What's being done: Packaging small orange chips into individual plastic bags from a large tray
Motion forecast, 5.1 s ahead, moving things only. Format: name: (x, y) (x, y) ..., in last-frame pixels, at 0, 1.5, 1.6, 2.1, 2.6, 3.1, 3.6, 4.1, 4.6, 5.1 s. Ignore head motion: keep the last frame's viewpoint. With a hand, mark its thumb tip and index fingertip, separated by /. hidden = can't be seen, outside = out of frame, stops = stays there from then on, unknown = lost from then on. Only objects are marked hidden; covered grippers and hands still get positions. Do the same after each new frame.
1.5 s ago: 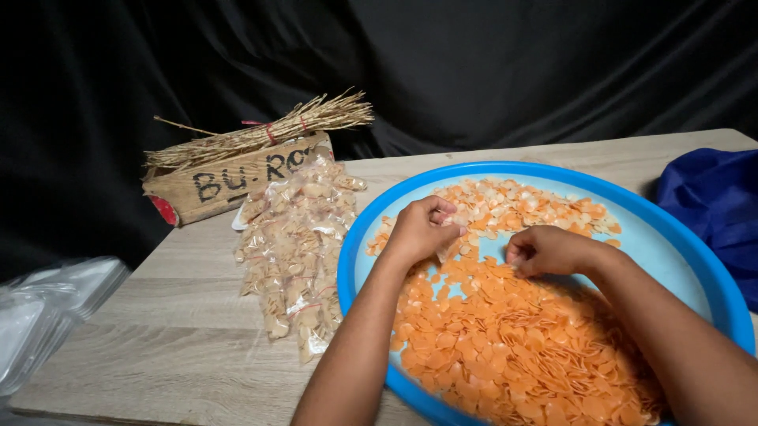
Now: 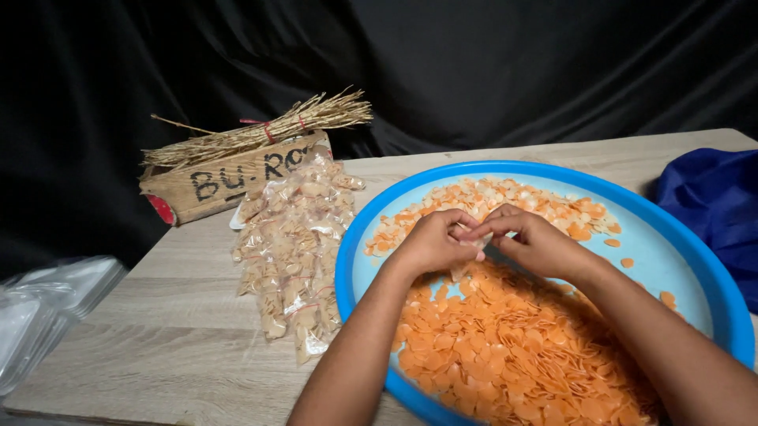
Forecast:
small plastic bag filled with chips: (469, 246) (454, 227) (454, 227) (461, 231) (471, 238) (472, 241) (475, 235) (464, 246) (469, 234) (473, 239)
left hand: (475, 256)/(480, 229) (464, 226)/(454, 203) (467, 228)/(457, 204) (469, 239)/(463, 211) (478, 256)/(477, 227) (479, 258)/(479, 230) (477, 252)/(475, 224) (472, 231)/(463, 206) (471, 212)/(463, 211) (467, 217)/(464, 218)
right hand: (502, 238)/(475, 233) (481, 257)/(475, 250) (481, 259)/(473, 252) (490, 232)/(489, 228) (489, 230)/(484, 214) (495, 230)/(486, 230) (499, 224)/(481, 206) (476, 257)/(467, 232) (482, 246)/(474, 233) (476, 255)/(463, 243)

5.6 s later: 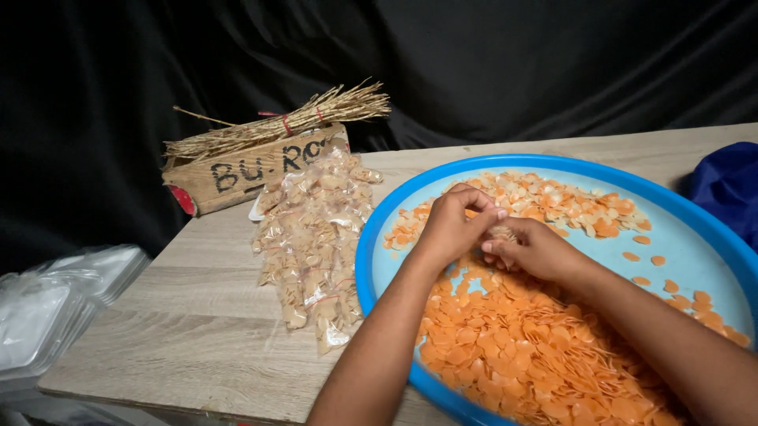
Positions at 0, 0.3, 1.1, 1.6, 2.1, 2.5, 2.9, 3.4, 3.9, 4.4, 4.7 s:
small plastic bag filled with chips: (501, 238) (501, 240) (502, 239) (493, 235) (461, 214) (397, 229) (327, 245) (255, 262) stops
blue fabric tote bag: (728, 192) (728, 192) (728, 192) (728, 192) (728, 192) (728, 192) (728, 192) (728, 192) (728, 192) outside outside
left hand: (498, 213)/(493, 216) (501, 212)/(495, 214) (499, 218)/(499, 216) (495, 212)/(494, 208) (462, 183)/(458, 188) (298, 188)/(308, 190) (224, 214)/(228, 211) (344, 195)/(327, 176) (628, 264)/(627, 232) outside (754, 250)/(752, 253)
right hand: (486, 247)/(490, 250) (488, 244)/(495, 241) (486, 250)/(485, 240) (487, 248)/(481, 236) (504, 248)/(499, 239) (506, 249)/(502, 242) (510, 250)/(507, 247) (521, 243)/(517, 238) outside outside outside

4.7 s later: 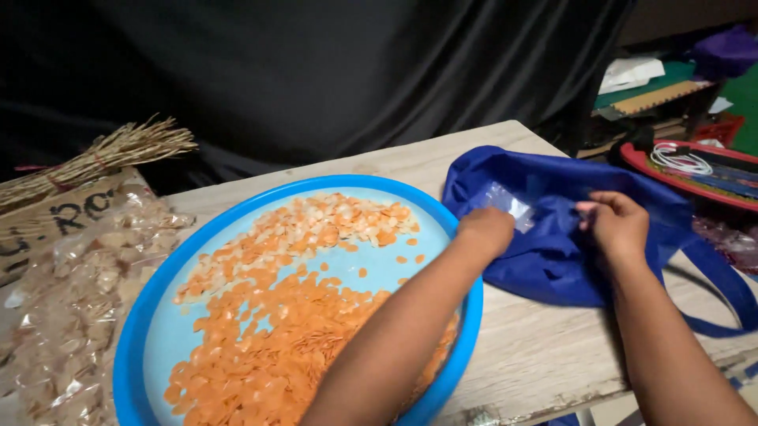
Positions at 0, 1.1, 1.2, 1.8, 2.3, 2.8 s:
blue fabric tote bag: (568, 231) (585, 232) (584, 235) (590, 243) (309, 272) (309, 272)
pack of empty clear zip bags: (505, 206) (512, 212) (515, 211) (573, 192) (564, 182) (561, 181)
left hand: (500, 230)/(505, 230) (518, 222)/(508, 230) (519, 219)/(510, 225) (511, 242)/(510, 235) (506, 214)/(509, 211) (486, 205)/(502, 203)
right hand: (594, 212)/(583, 197) (513, 224)/(526, 221) (520, 223)/(530, 221) (588, 169)/(583, 178) (582, 162)/(578, 173) (582, 160)/(571, 169)

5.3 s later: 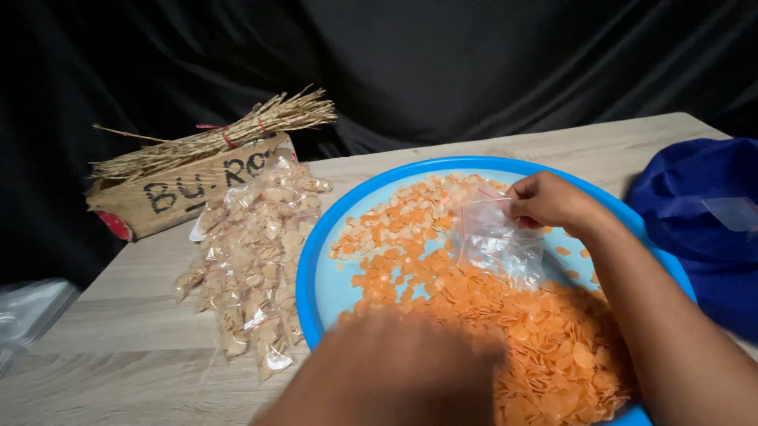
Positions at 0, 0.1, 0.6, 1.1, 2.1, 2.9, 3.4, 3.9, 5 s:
pack of empty clear zip bags: (502, 240) (505, 239) (507, 238) (513, 209) stops
single small clear zip bag: hidden hidden (453, 217) (413, 217) (423, 231) (431, 232) (429, 231) (423, 231) (423, 224)
left hand: (461, 401)/(471, 386) (464, 267)/(454, 293) (440, 226)/(437, 227) (402, 221)/(397, 216) (423, 230)/(420, 220) (424, 230)/(429, 214) (422, 227)/(428, 216) (422, 223)/(426, 218) (440, 241)/(426, 200)
right hand: (508, 210)/(515, 220) (506, 207)/(520, 218) (522, 207)/(524, 213) (436, 223)/(432, 219) (428, 226)/(423, 224) (435, 223)/(429, 223) (437, 224)/(431, 224) (426, 232)/(421, 226) (432, 214)/(442, 233)

